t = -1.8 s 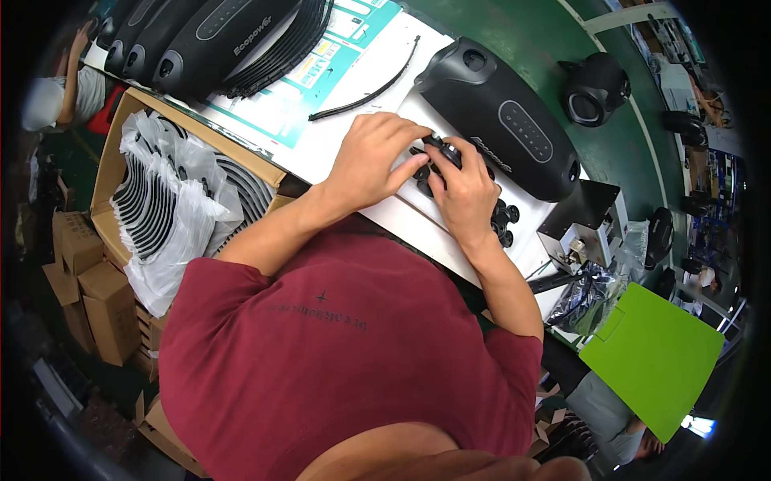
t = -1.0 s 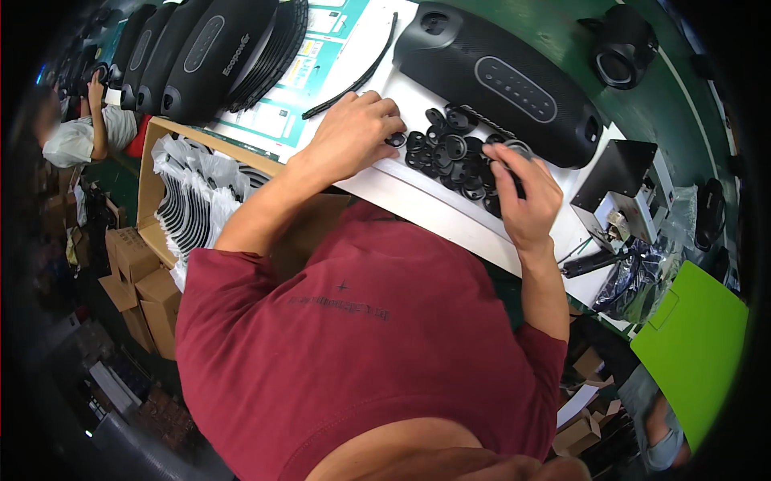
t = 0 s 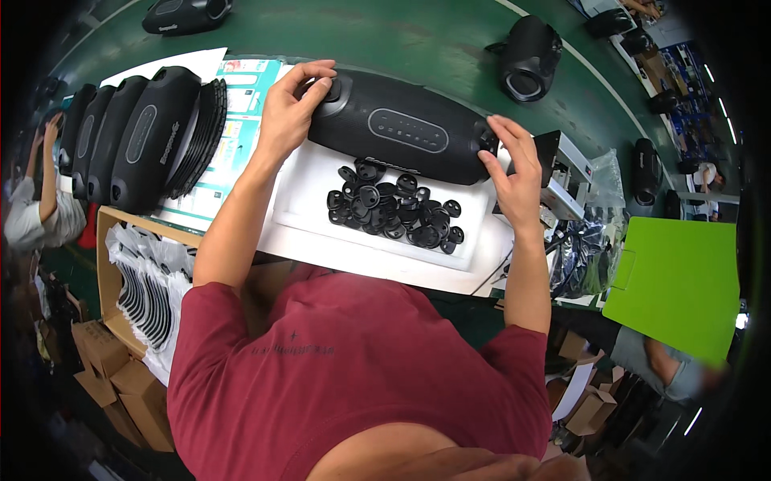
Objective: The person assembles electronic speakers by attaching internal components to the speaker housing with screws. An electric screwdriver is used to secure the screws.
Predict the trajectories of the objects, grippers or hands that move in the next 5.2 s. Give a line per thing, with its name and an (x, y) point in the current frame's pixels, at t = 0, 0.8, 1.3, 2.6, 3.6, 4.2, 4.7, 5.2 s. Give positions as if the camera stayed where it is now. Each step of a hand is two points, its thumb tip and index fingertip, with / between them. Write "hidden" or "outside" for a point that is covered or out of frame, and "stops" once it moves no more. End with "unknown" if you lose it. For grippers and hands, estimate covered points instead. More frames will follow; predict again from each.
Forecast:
black speaker housing: (401, 126) (405, 131) (404, 128) (411, 130) (421, 136) (420, 136) (410, 131) (414, 132)
curved black handle strip: (288, 144) (288, 144) (288, 144) (421, 102) (435, 109) (428, 115) (432, 117) (432, 120)
black electric screwdriver: (533, 260) (533, 260) (533, 260) (533, 260) (603, 290) (604, 246) (593, 158) (588, 139)
small black plastic cap: (331, 90) (352, 89) (339, 92) hidden hidden hidden hidden hidden
left hand: (329, 81)/(334, 77) (345, 85)/(357, 75) (264, 165)/(257, 133) (352, 98)/(386, 78) (411, 105)/(416, 85) (408, 111)/(414, 88) (416, 117)/(421, 92) (420, 121)/(425, 96)
right hand: (483, 153)/(491, 123) (488, 139)/(497, 126) (473, 146)/(497, 127) (448, 173)/(488, 132) (618, 331)/(632, 271) (624, 292)/(612, 223) (636, 243)/(605, 116) (618, 201)/(558, 113)

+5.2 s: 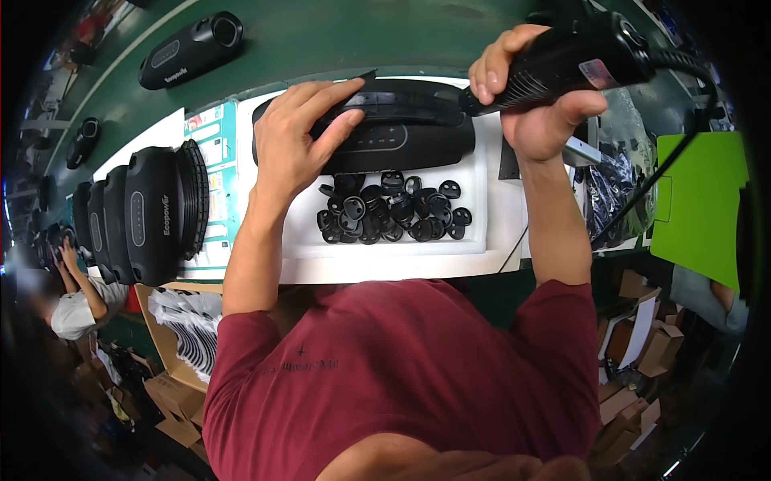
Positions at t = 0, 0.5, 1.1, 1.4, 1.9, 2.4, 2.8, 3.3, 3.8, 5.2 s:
black speaker housing: (367, 126) (381, 127) (384, 127) (371, 127) (358, 128) (370, 131) (374, 126) (339, 137) (325, 130) (341, 132)
curved black handle strip: (385, 103) (380, 99) (385, 103) (379, 103) (380, 106) (385, 110) (376, 97) (352, 118) hidden (357, 108)
black electric screwdriver: (557, 66) (619, 178) (617, 179) (623, 193) (569, 97) (614, 150) (619, 184) (602, 131) (180, 111) (622, 168)
left hand: (363, 116)/(358, 87) (344, 114)/(343, 85) (351, 114)/(348, 85) (351, 117)/(348, 88) (359, 118)/(351, 88) (355, 124)/(354, 90) (347, 162)/(321, 108) (380, 180)/(343, 116) (381, 174)/(353, 123) (366, 169)/(335, 107)
right hand: (625, 139)/(509, 45) (653, 222)/(613, 147) (654, 224)/(612, 150) (669, 255)/(632, 158) (655, 181)/(549, 39) (672, 226)/(605, 77) (648, 222)/(608, 149) (705, 271)/(647, 64) (327, 33)/(184, 53) (695, 238)/(641, 127)

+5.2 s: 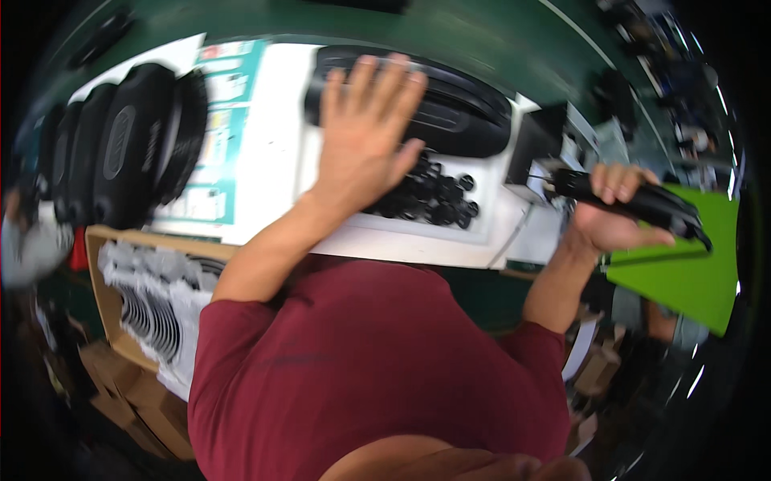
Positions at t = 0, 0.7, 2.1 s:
black speaker housing: (410, 102) (380, 93) outside
black electric screwdriver: (626, 201) outside (558, 235)
left hand: (414, 145)/(422, 77) (421, 140)/(425, 102) outside
right hand: (669, 261)/(648, 177) (523, 11)/outside (562, 223)/(581, 231)

